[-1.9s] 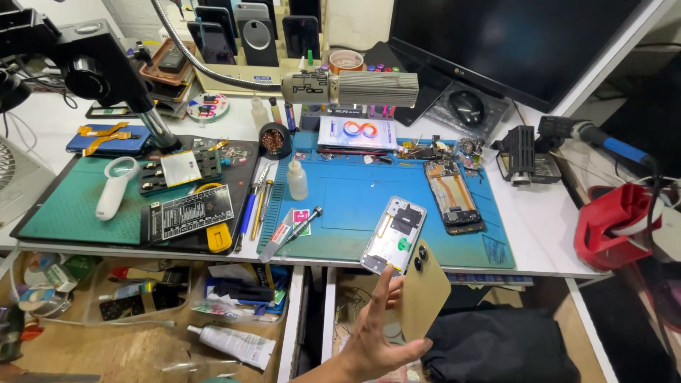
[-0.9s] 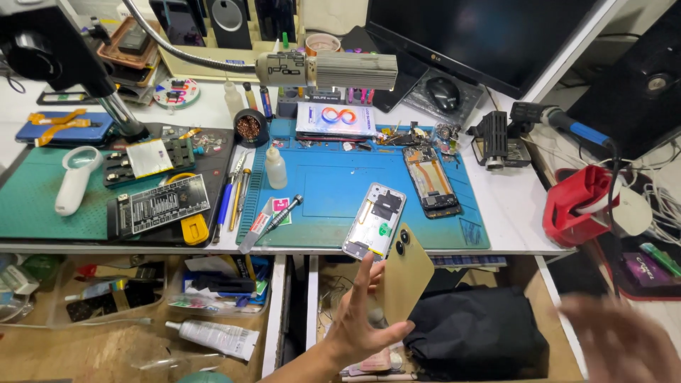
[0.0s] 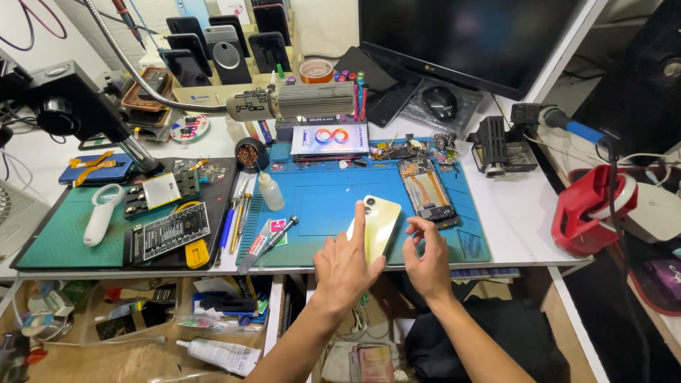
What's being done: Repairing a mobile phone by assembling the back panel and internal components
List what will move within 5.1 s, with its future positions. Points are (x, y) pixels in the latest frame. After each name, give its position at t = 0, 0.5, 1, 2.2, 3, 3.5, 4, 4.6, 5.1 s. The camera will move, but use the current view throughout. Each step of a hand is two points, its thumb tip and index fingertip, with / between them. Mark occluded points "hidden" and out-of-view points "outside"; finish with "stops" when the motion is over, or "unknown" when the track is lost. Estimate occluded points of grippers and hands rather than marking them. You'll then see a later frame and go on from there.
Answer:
gold phone back cover with dark gray inside: (373, 226) (333, 215) (404, 233) (359, 273) (365, 281) (365, 282) (366, 276) (371, 275) (374, 276)
green rubber air blower: outside outside outside (155, 278) (354, 215) (358, 209) (358, 196) (363, 177) (373, 181)
left hand: (383, 257)/(359, 202) (339, 234)/(311, 209) (347, 247)/(376, 263) (109, 288)/(171, 255) (327, 189)/(356, 198) (340, 182)/(356, 196) (339, 174)/(347, 202) (342, 167)/(364, 185) (356, 180)/(376, 194)
right hand: (409, 240)/(409, 223) (407, 239)/(407, 224) (414, 233)/(389, 229) (367, 268)/(363, 302) (368, 269)/(358, 297) (368, 268)/(361, 294) (370, 265)/(366, 289) (376, 262)/(375, 284) (379, 261)/(376, 281)

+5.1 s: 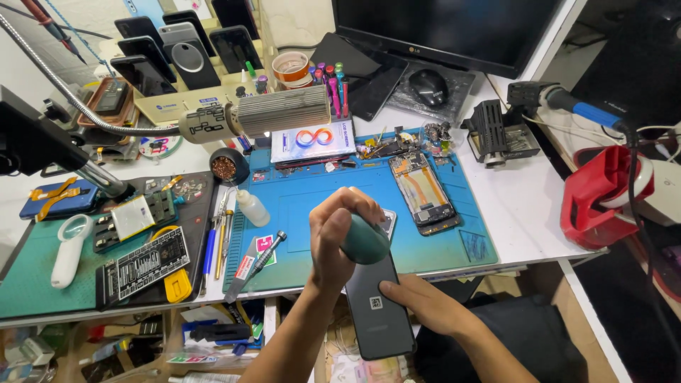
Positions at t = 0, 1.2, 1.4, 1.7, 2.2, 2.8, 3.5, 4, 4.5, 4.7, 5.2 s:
gold phone back cover with dark gray inside: (377, 298) (449, 222) (447, 222) (447, 222) (447, 221) (445, 222) (458, 221) (451, 218) (409, 252) (366, 303) (345, 250)
green rubber air blower: (364, 239) (355, 188) (353, 177) (352, 186) (352, 189) (355, 193) (359, 189) (264, 331) outside stops
left hand: (345, 212)/(370, 221) (344, 158)/(348, 178) (342, 149)/(357, 167) (341, 157)/(346, 174) (343, 158)/(347, 179) (350, 157)/(360, 171) (350, 155)/(354, 169) (304, 305)/(299, 315) outside/(252, 337) (315, 334)/(382, 336) (361, 289)/(323, 257)
right hand: (380, 282)/(379, 302) (448, 218)/(433, 240) (450, 218)/(436, 239) (454, 218)/(440, 236) (455, 218)/(439, 228) (454, 217)/(437, 227) (465, 220)/(455, 215) (471, 218)/(466, 220) (422, 263)/(424, 287) (390, 294)/(368, 298) (403, 259)/(398, 285)

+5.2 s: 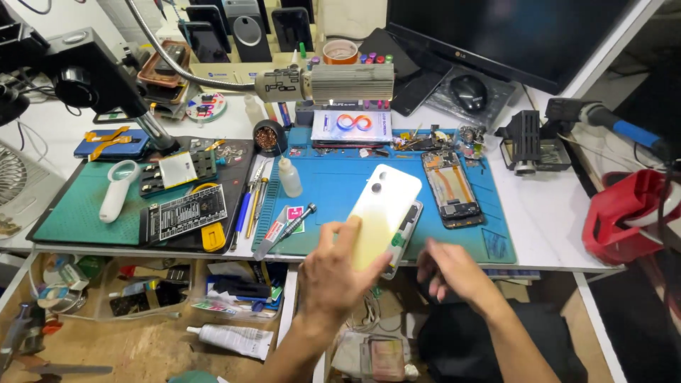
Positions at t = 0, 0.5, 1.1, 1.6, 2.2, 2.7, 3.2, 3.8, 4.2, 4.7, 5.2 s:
gold phone back cover with dark gray inside: (379, 216) (393, 222) (394, 223) (394, 224) (390, 227) (421, 250) (397, 268) (398, 268) (398, 265) (408, 257) (411, 255)
left hand: (389, 251)/(357, 220) (404, 252)/(376, 232) (404, 261)/(377, 231) (403, 265)/(377, 230) (396, 271)/(373, 230) (426, 291)/(384, 227) (381, 236)/(391, 218) (425, 227)/(427, 223) (415, 204)/(417, 200) (400, 209)/(408, 193) (403, 228)/(405, 195)
right hand: (427, 237)/(417, 262) (423, 236)/(393, 271) (420, 236)/(400, 270) (416, 240)/(399, 277) (408, 244)/(387, 269) (428, 242)/(414, 228) (407, 268)/(396, 245) (405, 264)/(392, 253) (407, 259)/(396, 245) (418, 249)/(407, 231) (422, 245)/(411, 230)

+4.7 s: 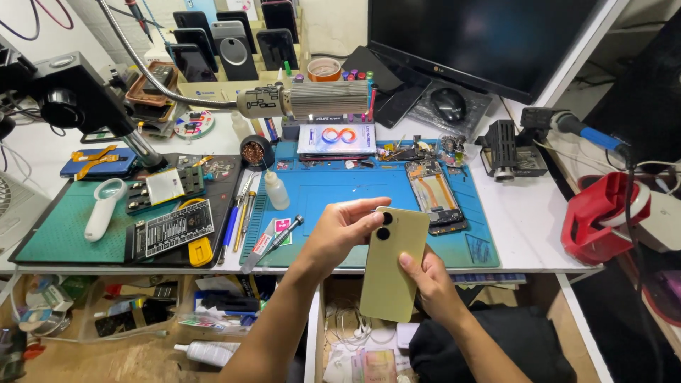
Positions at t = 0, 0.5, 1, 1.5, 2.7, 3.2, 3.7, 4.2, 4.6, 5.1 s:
gold phone back cover with dark gray inside: (394, 264) (396, 261) (398, 259) (406, 253) (388, 241) (388, 241) (370, 256) (369, 259) (379, 253) (384, 252)
red tape dispenser: (603, 218) (603, 218) (603, 218) (603, 218) (603, 218) (603, 218) (584, 215) (557, 218) (546, 214) (545, 213)
left hand: (382, 217)/(391, 201) (386, 235)/(389, 203) (387, 216)/(394, 198) (376, 239)/(357, 202) (396, 288)/(358, 231) (581, 283)/(583, 241) (583, 256)/(576, 233) (548, 228)/(540, 234) (539, 220)/(537, 222) (534, 243)/(536, 246)
right hand: (403, 256)/(392, 238) (407, 252)/(397, 238) (404, 244)/(398, 244) (412, 241)/(406, 233) (385, 261)/(385, 242) (393, 250)/(394, 237) (379, 266)/(374, 247) (377, 272)/(375, 250) (382, 263)/(386, 250) (387, 259)/(389, 249)

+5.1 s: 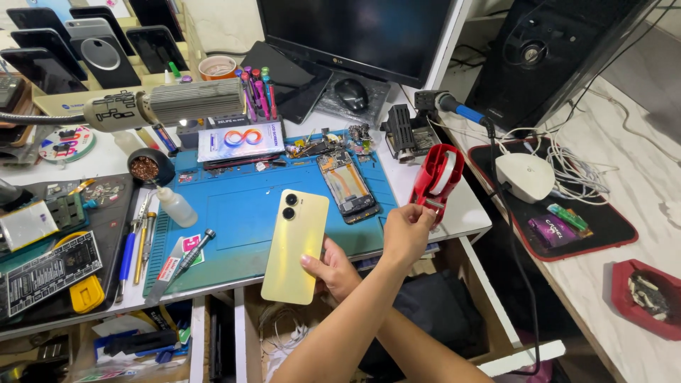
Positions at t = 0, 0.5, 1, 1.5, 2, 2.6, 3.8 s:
gold phone back cover with dark gray inside: (296, 247) (300, 238) (302, 239) (317, 237) (308, 241) (310, 239) (322, 224)
left hand: (431, 213)/(434, 215) (422, 208)/(421, 210) (416, 208)/(406, 209) (354, 210)/(350, 213) (283, 237)/(273, 241) (279, 237)/(266, 243) (299, 221)/(254, 175)
right hand: (299, 254)/(301, 243) (303, 246)/(306, 234) (305, 247)/(309, 232) (314, 244)/(314, 226) (312, 250)/(309, 229) (315, 247)/(308, 227) (324, 234)/(325, 213)

